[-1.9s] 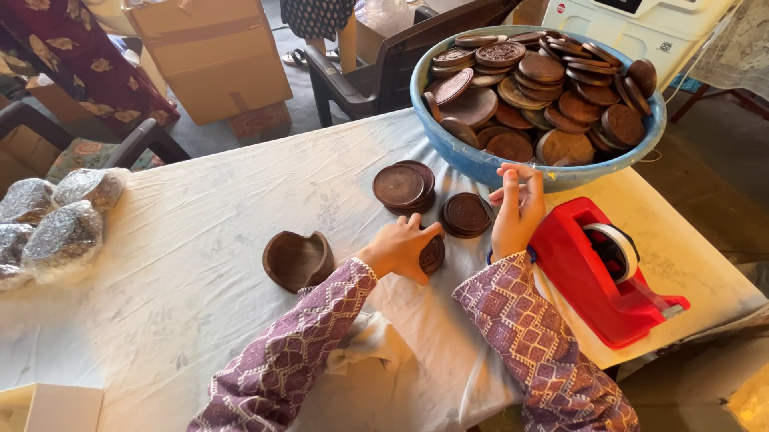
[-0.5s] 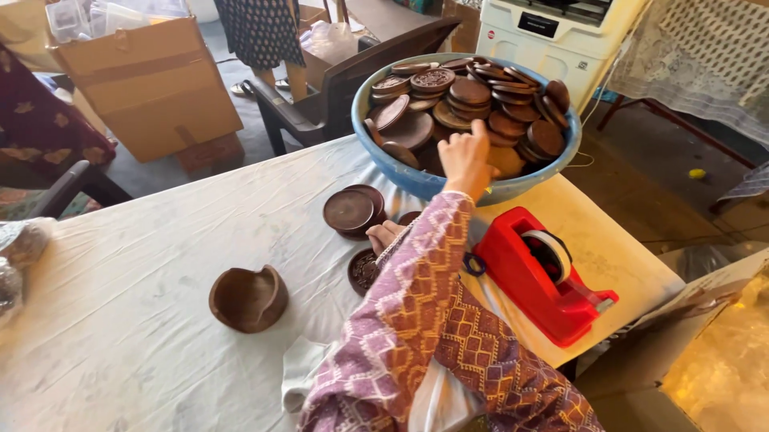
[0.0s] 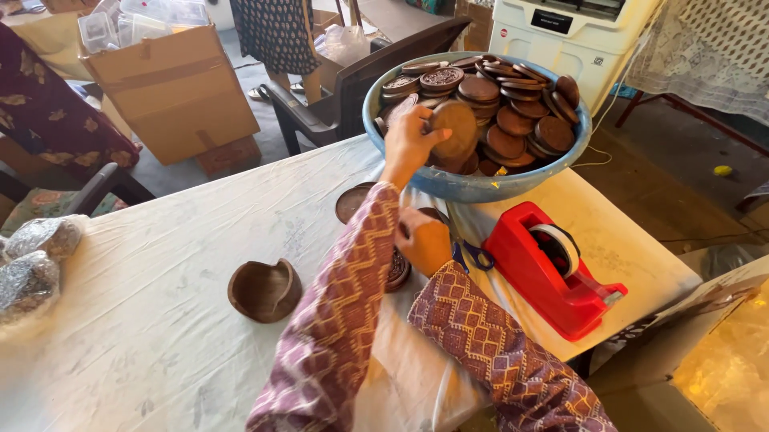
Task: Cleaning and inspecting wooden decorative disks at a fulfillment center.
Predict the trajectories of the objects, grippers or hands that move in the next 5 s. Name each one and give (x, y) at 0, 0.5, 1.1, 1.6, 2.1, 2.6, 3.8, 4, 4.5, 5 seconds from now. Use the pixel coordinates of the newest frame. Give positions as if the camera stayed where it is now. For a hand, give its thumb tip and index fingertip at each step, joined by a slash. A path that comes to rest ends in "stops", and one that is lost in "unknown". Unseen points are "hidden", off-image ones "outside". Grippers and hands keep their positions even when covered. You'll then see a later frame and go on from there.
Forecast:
small stack of wooden disks: (452, 132) (409, 218) (389, 273) (381, 269) (401, 269) (398, 272) (399, 254) (391, 263) (391, 263) hidden
dark carved wooden disk: hidden hidden hidden hidden hidden hidden hidden hidden (389, 259) (289, 277)
left hand: (452, 136)/(432, 120) (377, 254)/(394, 238) (375, 307)/(378, 278) (392, 304)/(351, 241) (425, 298)/(390, 235) (399, 306)/(397, 250) (406, 275)/(391, 227) (420, 273)/(388, 217) (396, 280)/(390, 246) (246, 276)/(273, 268)
right hand: (391, 225)/(394, 216) (423, 202)/(401, 200) (386, 256)/(374, 230) (391, 256)/(382, 237) (428, 204)/(426, 197) (435, 202)/(429, 197) (433, 202)/(428, 197) (435, 203)/(429, 199) (428, 208)/(424, 202) (364, 247)/(361, 239)

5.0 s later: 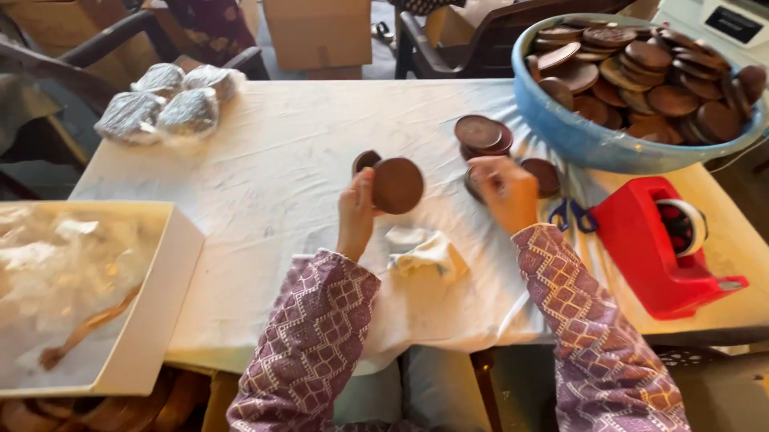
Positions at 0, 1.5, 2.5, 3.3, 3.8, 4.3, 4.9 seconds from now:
dark carved wooden disk: (396, 186) (350, 210) (357, 208) (355, 217) (350, 221) (352, 218) hidden
white cleaning cloth: (427, 253) (335, 212) (352, 194) (331, 214) stops
left hand: (366, 173)/(383, 176) (334, 195)/(367, 186) (317, 196)/(366, 185) (326, 199)/(369, 203) (312, 201)/(362, 191) (320, 199)/(359, 195) (316, 209)/(355, 201)
right hand: (476, 169)/(474, 163) (347, 218)/(348, 181) (363, 205)/(362, 173) (346, 223)/(346, 183) (351, 217)/(346, 180) (345, 224)/(338, 186) (347, 225)/(340, 188)

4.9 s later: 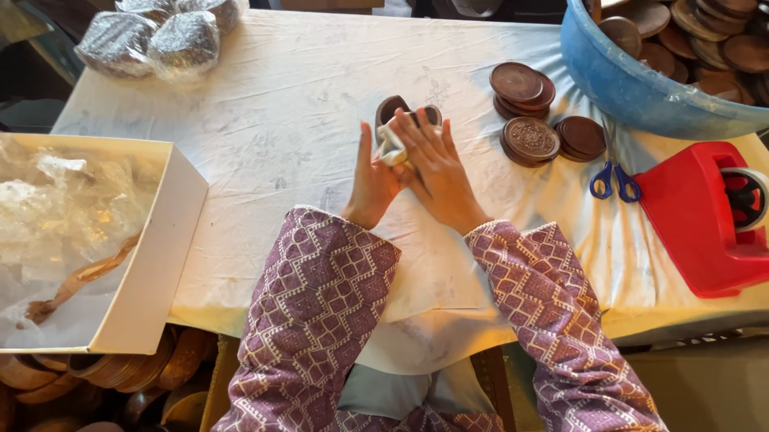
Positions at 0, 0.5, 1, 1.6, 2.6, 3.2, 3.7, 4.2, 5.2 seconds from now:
dark carved wooden disk: hidden hidden hidden (421, 142) (391, 124) (392, 128) (393, 133) (401, 150) (415, 179)
white cleaning cloth: (392, 145) (396, 145) (394, 147) (430, 128) (392, 154) (400, 144) (395, 146) (393, 150) (425, 154)
left hand: (358, 143)/(404, 139) (367, 136)/(412, 135) (363, 139)/(410, 133) (443, 194)/(418, 125) (336, 126)/(389, 120) (333, 128)/(392, 116) (339, 129)/(395, 119) (357, 132)/(401, 125) (401, 159)/(419, 165)
right hand: (399, 162)/(396, 118) (395, 165)/(405, 115) (398, 162)/(403, 117) (430, 142)/(428, 113) (395, 175)/(383, 136) (393, 173)/(403, 118) (394, 169)/(398, 119) (389, 173)/(398, 120) (431, 147)/(439, 131)

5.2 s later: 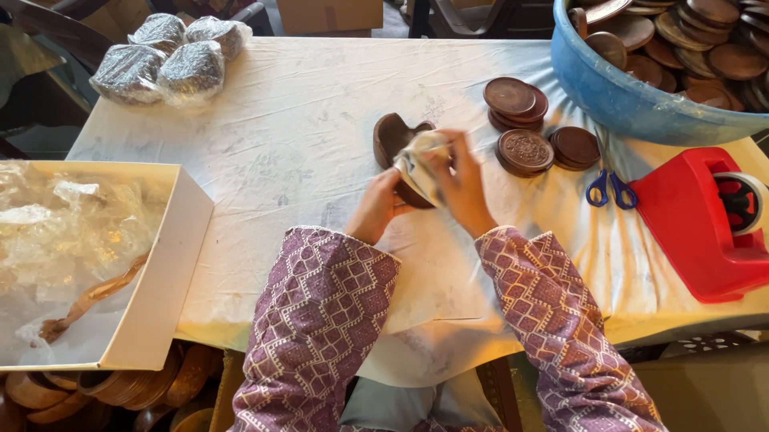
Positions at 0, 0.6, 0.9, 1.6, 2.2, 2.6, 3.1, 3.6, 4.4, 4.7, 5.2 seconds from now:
dark carved wooden disk: (413, 187) (375, 163) (390, 166) (389, 157) (389, 148) hidden hidden hidden (415, 140) (416, 149) (394, 163)
white cleaning cloth: (422, 162) (389, 150) (399, 145) (387, 157) (409, 151) (390, 157) (393, 158) (402, 154) (429, 165) (449, 160) (391, 163)
left hand: (399, 167)/(418, 173) (351, 151)/(376, 143) (371, 152)/(396, 147) (338, 144)/(388, 138) (334, 144)/(392, 134) (328, 149)/(390, 140) (337, 149)/(394, 141) (349, 150)/(404, 142) (430, 182)/(426, 136) (412, 163)/(377, 121) (352, 145)/(394, 140)
right hand: (427, 156)/(435, 140) (400, 200)/(377, 167) (401, 187)/(384, 150) (393, 199)/(379, 152) (407, 171)/(409, 127) (391, 198)/(379, 153) (389, 202)/(377, 157) (395, 189)/(390, 143) (447, 142)/(424, 143) (447, 142)/(443, 139) (391, 198)/(374, 162)

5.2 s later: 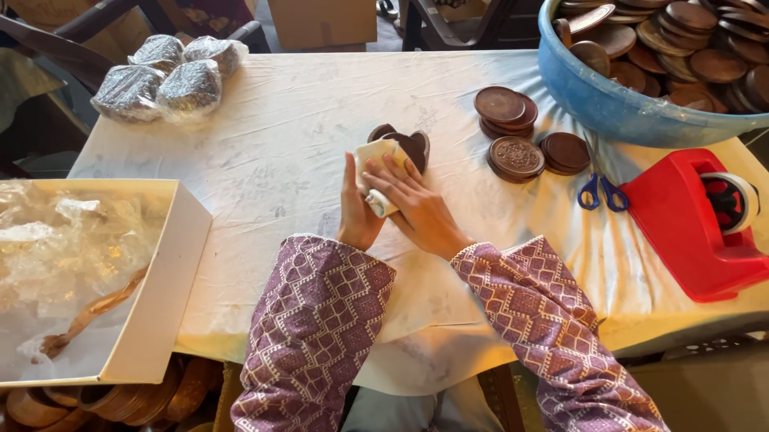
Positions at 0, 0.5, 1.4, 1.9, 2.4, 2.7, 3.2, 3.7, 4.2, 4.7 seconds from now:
dark carved wooden disk: (387, 172) (414, 144) hidden hidden hidden hidden (419, 151) (400, 166) (410, 162) (422, 158)
white cleaning cloth: (382, 172) (424, 166) (391, 164) (391, 163) (402, 162) (400, 160) (433, 160) (438, 170) (396, 164) (426, 171)
left hand: (345, 156)/(386, 150) (416, 183)/(419, 145) (355, 146)/(388, 141) (353, 149)/(394, 142) (372, 156)/(406, 145) (342, 148)/(395, 139) (432, 193)/(418, 140) (398, 162)/(394, 148) (359, 151)/(400, 148) (417, 175)/(425, 143)
right hand: (383, 206)/(366, 171) (443, 149)/(418, 144) (391, 201)/(382, 157) (387, 203)/(381, 156) (390, 195)/(400, 142) (394, 194)/(396, 144) (433, 159)/(421, 157) (431, 162)/(431, 159) (389, 202)/(381, 159) (443, 152)/(433, 132)

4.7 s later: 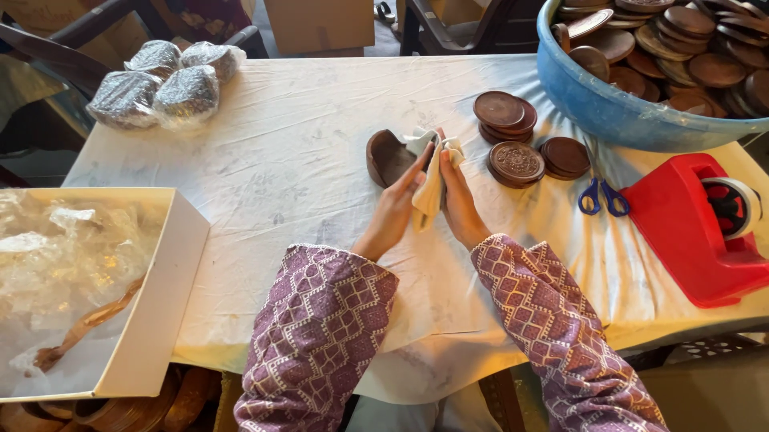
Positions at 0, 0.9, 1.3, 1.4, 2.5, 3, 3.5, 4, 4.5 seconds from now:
dark carved wooden disk: (428, 158) (395, 156) (401, 157) (397, 161) (397, 161) hidden hidden hidden hidden
brown carved wooden disk: (517, 160) (517, 160) (517, 160) (517, 160) (441, 134) (417, 178) (414, 174) (417, 168) (420, 164)
white cleaning cloth: (431, 172) (467, 160) (474, 164) (477, 164) (461, 162) (428, 158) (421, 170) (418, 175) (416, 187)
left hand: (423, 175)/(430, 144) (414, 176)/(371, 135) (411, 174)/(381, 138) (413, 175)/(391, 147) (386, 152)/(409, 146) (396, 157)/(426, 154) (395, 157)/(423, 151) (391, 157)/(419, 153) (393, 152)/(422, 141)
right hand: (449, 153)/(438, 133) (479, 144)/(479, 139) (483, 145)/(482, 140) (486, 145)/(485, 138) (458, 165)/(459, 142) (435, 166)/(440, 150) (424, 183)/(413, 159) (419, 191)/(410, 167) (420, 196)/(408, 177)

